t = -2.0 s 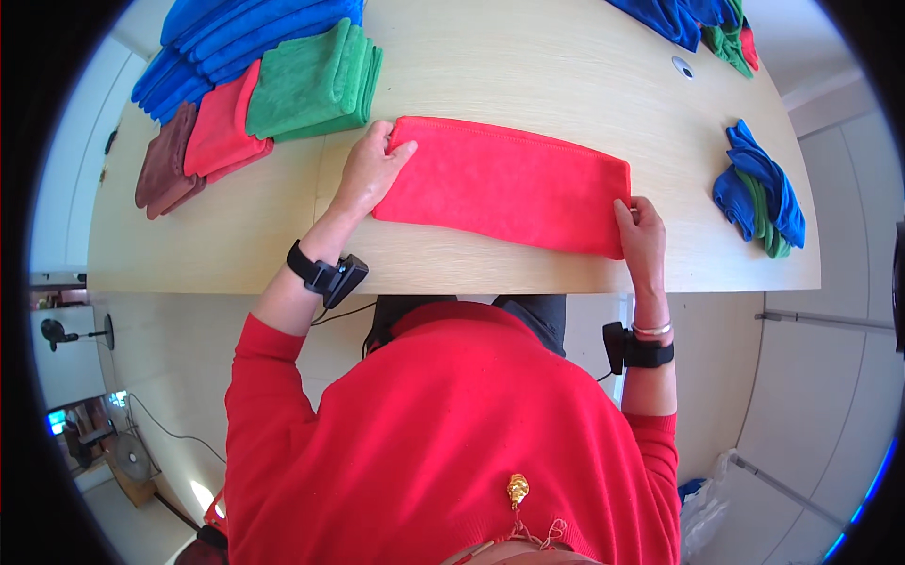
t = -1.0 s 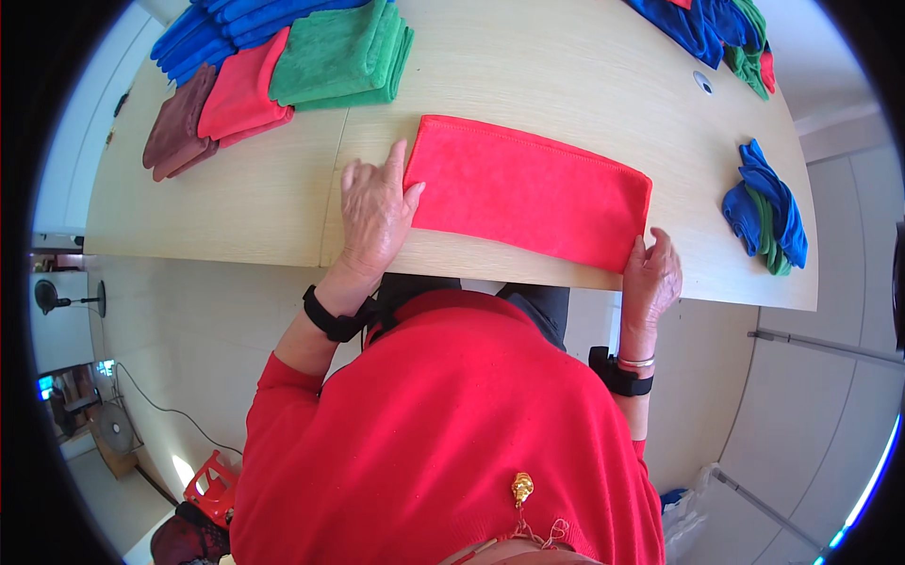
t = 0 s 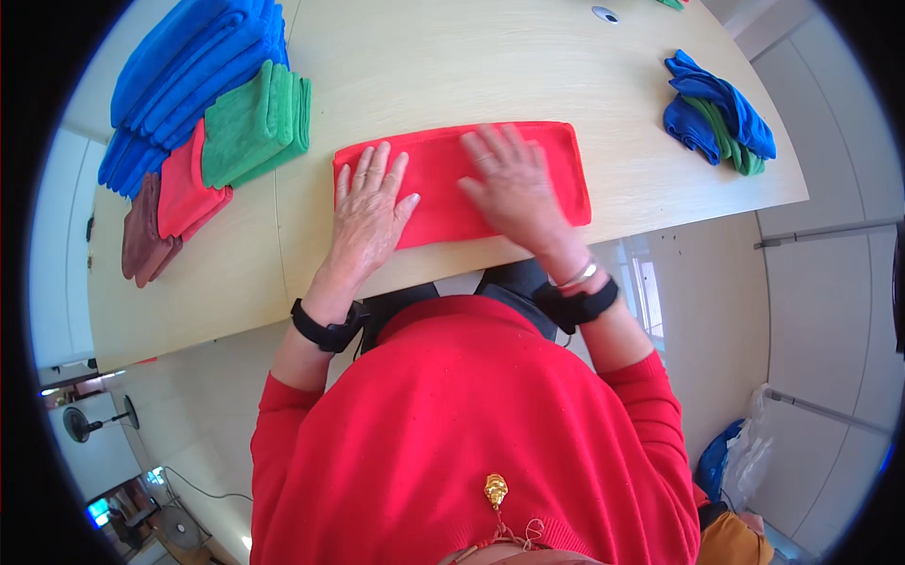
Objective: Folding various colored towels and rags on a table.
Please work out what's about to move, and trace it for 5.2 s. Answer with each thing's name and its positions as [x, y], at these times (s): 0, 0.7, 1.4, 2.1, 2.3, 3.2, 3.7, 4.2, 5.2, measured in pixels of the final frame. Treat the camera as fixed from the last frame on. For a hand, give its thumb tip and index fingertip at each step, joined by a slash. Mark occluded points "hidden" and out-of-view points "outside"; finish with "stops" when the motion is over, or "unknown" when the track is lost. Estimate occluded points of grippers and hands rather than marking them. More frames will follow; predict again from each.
red towel: [450, 181] [450, 181] [450, 181] [433, 183] [438, 175] [427, 179] [514, 186] [524, 161] [512, 172]
left hand: [411, 199]/[397, 154] [385, 200]/[358, 162] [379, 220]/[347, 183] [368, 195]/[363, 179] [352, 188]/[362, 171] [379, 132]/[391, 111] [538, 141]/[530, 136] [496, 148]/[489, 130] [504, 215]/[488, 149]
right hand: [471, 175]/[481, 132] [574, 158]/[591, 129] [546, 178]/[556, 141] [438, 175]/[454, 131] unknown

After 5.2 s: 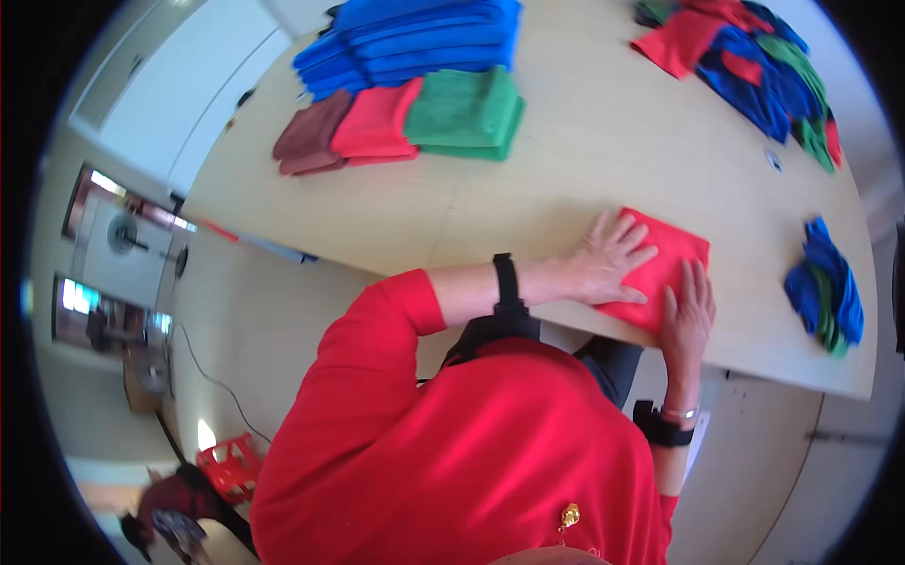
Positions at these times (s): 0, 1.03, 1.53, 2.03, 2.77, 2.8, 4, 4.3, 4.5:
red towel: [659, 266] [372, 90] [370, 102] [363, 111] [395, 95] stops
blue towel: [836, 275] [836, 275] [836, 275] [836, 275] [832, 231] [826, 224] [638, 242] [716, 152] [741, 179]
left hand: [635, 298]/[646, 238] [337, 80]/[351, 72] [343, 113]/[349, 112] [329, 125]/[336, 129] [417, 121]/[420, 122] [437, 124]/[439, 126] [647, 136]/[648, 131] [600, 18]/[593, 13] [563, 94]/[560, 88]
right hand: [674, 289]/[696, 263] [662, 284]/[672, 265] [657, 287]/[662, 270] [730, 282]/[734, 271] [859, 224]/[861, 218] [850, 219]/[852, 210] [700, 276]/[711, 259] [836, 263]/[849, 248] [801, 318]/[812, 303]

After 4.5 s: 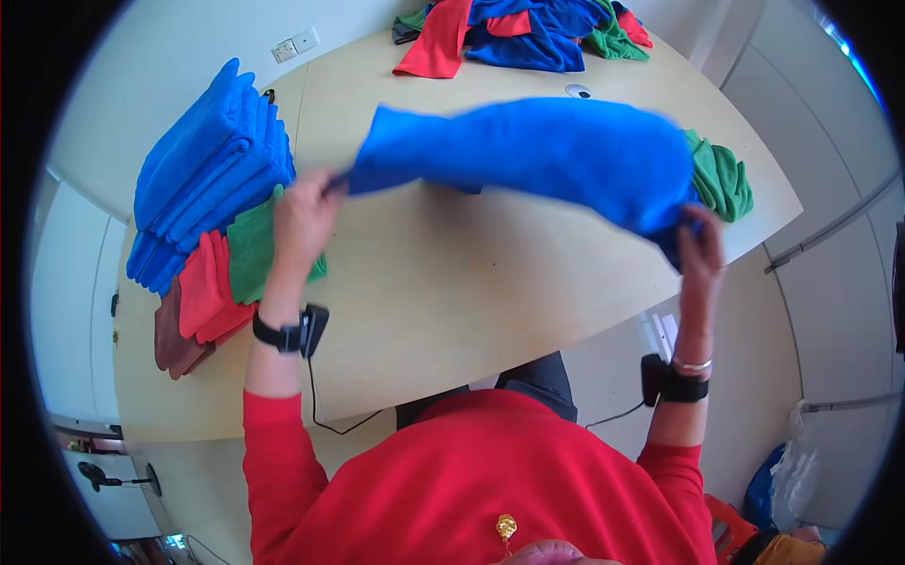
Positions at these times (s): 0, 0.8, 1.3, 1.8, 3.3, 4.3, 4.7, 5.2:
blue towel: [544, 153] [498, 251] [494, 243] [547, 171] [531, 265] [454, 321] [447, 321] [415, 261]
left hand: [339, 186]/[335, 180] [380, 305]/[377, 302] [387, 163]/[381, 164] [334, 57]/[337, 52] [186, 286]/[193, 267] [418, 235]/[409, 240] [440, 271]/[429, 271] [448, 290]/[438, 287]
right hand: [685, 232]/[688, 212] [597, 303]/[589, 287] [622, 304]/[620, 297] [761, 180]/[756, 170] [814, 253]/[808, 241] [475, 228]/[477, 225] [455, 262]/[455, 259] [458, 270]/[452, 262]

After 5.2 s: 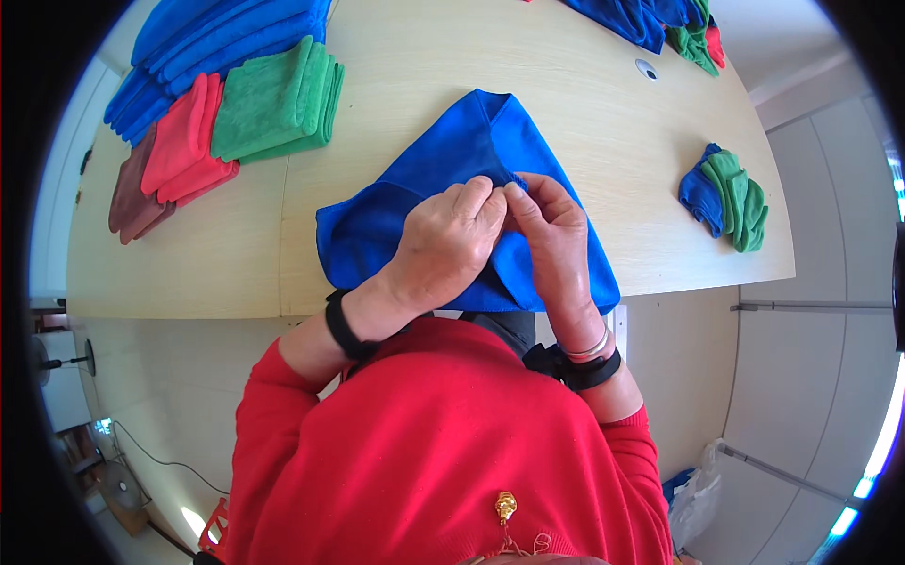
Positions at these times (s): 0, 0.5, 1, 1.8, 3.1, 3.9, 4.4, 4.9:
blue towel: [474, 162] [482, 222] [543, 188] [546, 134] [501, 174] [508, 175] [513, 191] [517, 192]
left hand: [504, 207]/[496, 200] [505, 100]/[507, 94] [479, 31]/[482, 37] [380, 111]/[383, 111] [425, 224]/[439, 179] [354, 249]/[365, 211] [356, 221]/[362, 191] [380, 229]/[379, 192]
right hand: [517, 189]/[510, 178] [527, 237]/[525, 225] [705, 226]/[713, 202] [620, 238]/[622, 231] [532, 245]/[548, 208] [559, 235]/[572, 211] [573, 233]/[591, 205] [576, 231]/[584, 216]

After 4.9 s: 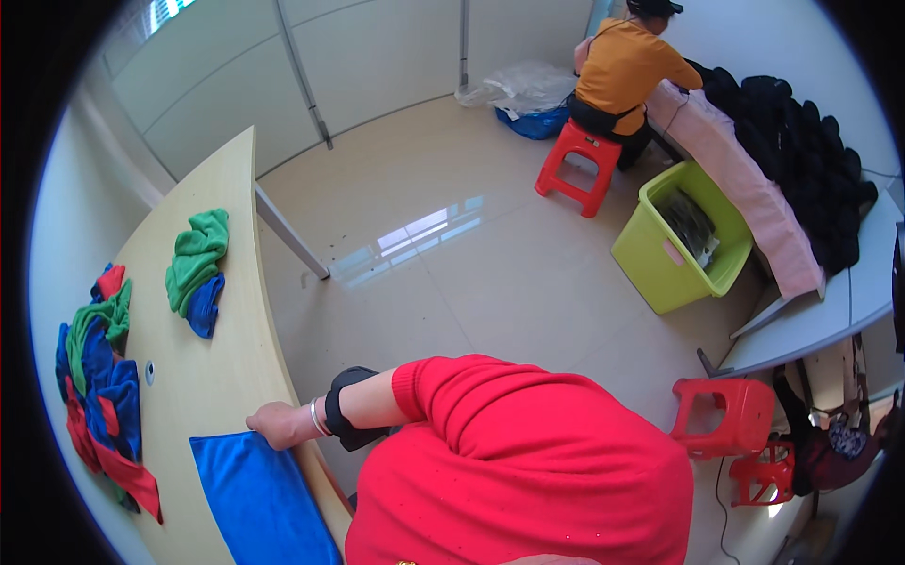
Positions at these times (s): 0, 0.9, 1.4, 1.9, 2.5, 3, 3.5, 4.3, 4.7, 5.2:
left hand: outside [318, 562]/outside [256, 519]/[238, 527] [251, 539]/[243, 554] [320, 528]/[291, 541] [331, 542]/[299, 551] [367, 556]/outside outside outside outside
right hand: [273, 436]/[261, 430] [253, 404]/[245, 401] [248, 517]/[228, 508] [208, 438]/[192, 419] [265, 467]/[237, 454] [286, 509]/[255, 501] [272, 399]/[245, 387] [294, 445]/[267, 455] [279, 406]/[272, 422] [224, 437]/[228, 429]

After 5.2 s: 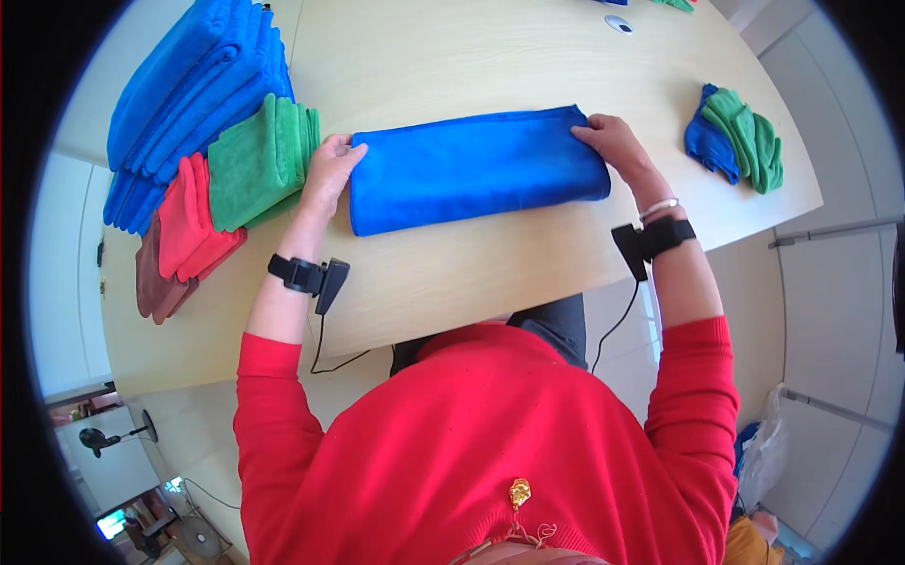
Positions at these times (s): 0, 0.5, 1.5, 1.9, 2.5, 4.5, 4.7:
blue towel: [478, 169] [472, 183] [472, 189] [477, 191] [485, 197] stops
left hand: [364, 150]/[360, 135] [372, 192]/[348, 157] [371, 218]/[337, 176] [373, 225]/[345, 182] [375, 178]/[349, 150] [407, 225]/[395, 182] [397, 199]/[388, 164]
right hand: [572, 129]/[576, 133] [580, 164]/[583, 166] [595, 170]/[600, 173] [602, 181]/[607, 186] [588, 150]/[598, 151] [589, 166]/[603, 133] [584, 158]/[588, 127]

